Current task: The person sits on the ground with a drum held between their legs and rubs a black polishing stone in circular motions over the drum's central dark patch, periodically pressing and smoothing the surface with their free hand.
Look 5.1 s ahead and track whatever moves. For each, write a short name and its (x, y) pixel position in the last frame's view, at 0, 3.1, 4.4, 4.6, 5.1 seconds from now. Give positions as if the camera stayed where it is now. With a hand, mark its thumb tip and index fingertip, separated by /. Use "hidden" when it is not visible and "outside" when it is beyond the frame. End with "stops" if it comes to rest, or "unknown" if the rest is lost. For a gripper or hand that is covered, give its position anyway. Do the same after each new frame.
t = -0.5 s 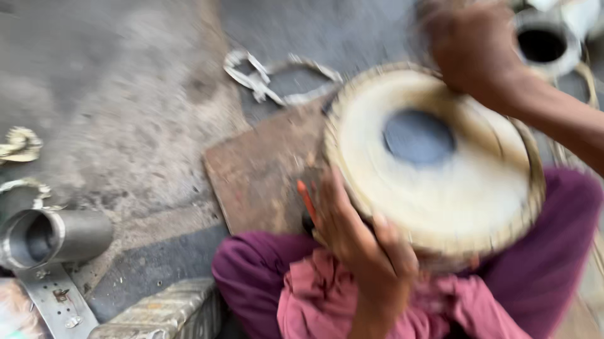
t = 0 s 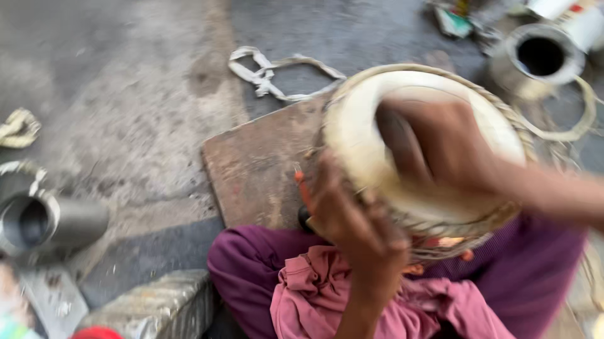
drum with dark central patch: (427, 155) (360, 183) (359, 171) (365, 175) (352, 175)
left hand: (371, 200)/(334, 164) (321, 125)/(324, 120) unknown
right hand: (408, 105)/(419, 105) (444, 138)/(418, 111) (449, 123)/(439, 107) (451, 132)/(444, 113) (454, 132)/(446, 118)

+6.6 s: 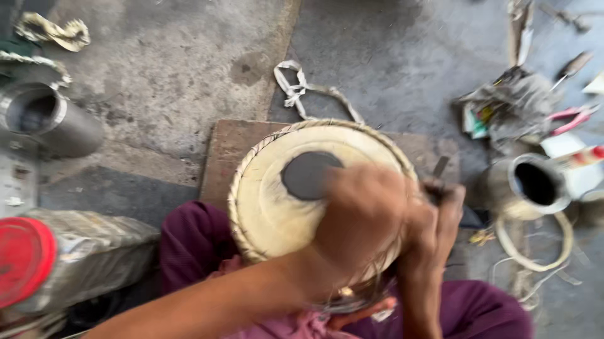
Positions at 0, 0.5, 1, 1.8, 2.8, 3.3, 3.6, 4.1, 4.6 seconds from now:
drum with dark central patch: (321, 205) (351, 249) (374, 242) (367, 238) (374, 235) (405, 236) (409, 233) (420, 227) (423, 230)
black polishing stone: hidden (269, 162) (321, 251) (401, 297) (448, 231) (466, 221) (472, 204) (462, 229) (437, 224)
left hand: (364, 164)/(353, 162) (276, 141)/(271, 149) (348, 220)/(338, 229) (304, 219)/(284, 200) (329, 282)/(310, 229) (374, 296)/(383, 252) (392, 292)/(376, 242) (415, 292)/(397, 233) (405, 273)/(389, 227)
right hand: (432, 221)/(429, 207) (460, 245)/(452, 234) (475, 203)/(457, 207) (440, 254)/(466, 251) (495, 209)/(494, 180) (543, 182)/(478, 187) (483, 170)/(484, 165) (481, 186)/(485, 181) (490, 174)/(512, 175)

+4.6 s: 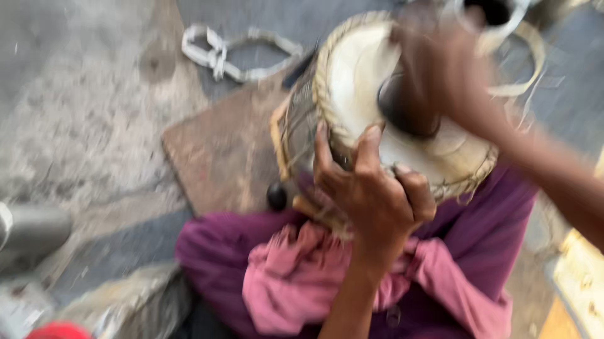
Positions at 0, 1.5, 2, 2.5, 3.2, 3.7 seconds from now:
drum with dark central patch: (396, 118) (360, 135) (362, 149) (369, 178) (367, 182) (364, 185)
black polishing stone: (408, 105) hidden hidden (401, 316) stops
left hand: (398, 166)/(365, 134) (318, 200)/(295, 176) (274, 118)/(231, 107) (334, 130)/(296, 89) (347, 153)/(302, 97) (343, 158)/(296, 102)

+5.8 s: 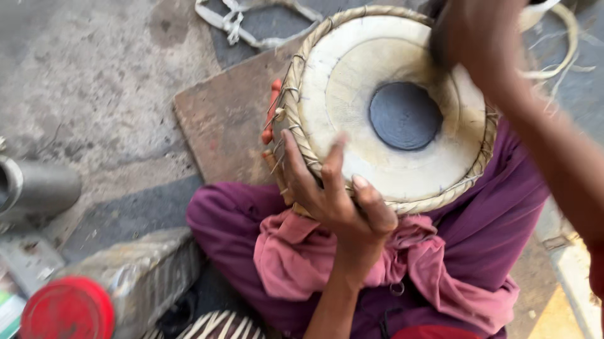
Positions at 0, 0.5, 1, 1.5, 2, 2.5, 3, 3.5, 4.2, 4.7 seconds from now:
drum with dark central patch: (389, 113) (391, 95) (405, 86) (390, 97) (396, 82) (394, 66) (396, 77) (383, 140) stops
black polishing stone: (441, 42) (412, 88) (409, 71) (416, 74) (421, 76) (418, 72) (415, 67) (410, 61) (376, 208) (398, 170)
left hand: (357, 177)/(336, 137) (375, 153)/(333, 109) (384, 147)/(336, 107) (373, 146)/(328, 119) (376, 141)/(326, 112) (370, 107)/(325, 80) (378, 148)/(335, 130) (376, 224)/(333, 201) (407, 208)/(349, 181) (401, 148)/(396, 135)
right hand: (439, 22)/outside (427, 51)/(417, 36) (420, 56)/(414, 48) outside outside/(458, 7) outside/(437, 11) (420, 28)/(432, 43) outside/(409, 20) (388, 99)/(378, 89) (523, 112)/(500, 79)

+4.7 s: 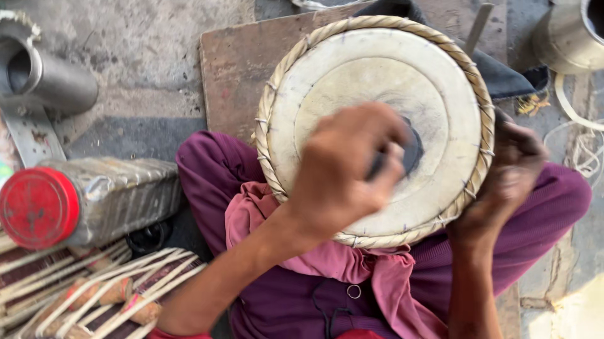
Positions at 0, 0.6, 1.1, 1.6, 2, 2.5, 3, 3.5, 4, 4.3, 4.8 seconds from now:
drum with dark central patch: (375, 132) (309, 107) (298, 95) (323, 108) (299, 101) (324, 111) (346, 134) (371, 142) (369, 143) (371, 133) (372, 140)
left hand: (393, 146)/(390, 131) (308, 10)/outside (346, 12)/(341, 8) outside (354, 33)/(352, 15) outside (396, 99)/(400, 82) (363, 52)/(365, 32) (388, 110)/(396, 94) (409, 141)/(420, 127) (360, 38)/(365, 18)
right hand: (534, 148)/(529, 108) (440, 77)/(420, 30) (434, 71)/(420, 23) (456, 63)/(441, 32) (441, 58)/(429, 39) (448, 91)/(443, 69) (451, 171)/(464, 160) (439, 193)/(460, 185) (454, 197)/(465, 192) (447, 194)/(464, 185) (440, 183)/(454, 176)

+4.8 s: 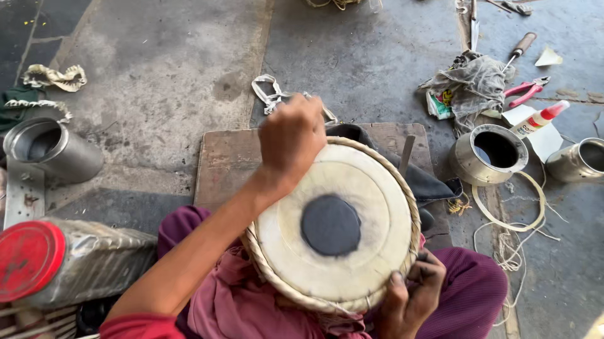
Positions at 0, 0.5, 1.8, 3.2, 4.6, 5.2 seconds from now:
drum with dark central patch: (332, 226) (323, 211) (319, 200) (315, 197) (331, 228) (330, 227)
left hand: (326, 155)/(329, 143) (357, 214)/(363, 202) (332, 144)/(336, 132) (344, 172)/(352, 163) (363, 237)/(339, 221) (284, 276)/(262, 233)
right hand: (390, 269)/(403, 264) (407, 258)/(409, 255) (397, 234)/(399, 226) (395, 252)/(400, 253) (395, 281)/(410, 275) (450, 198)/(436, 191)

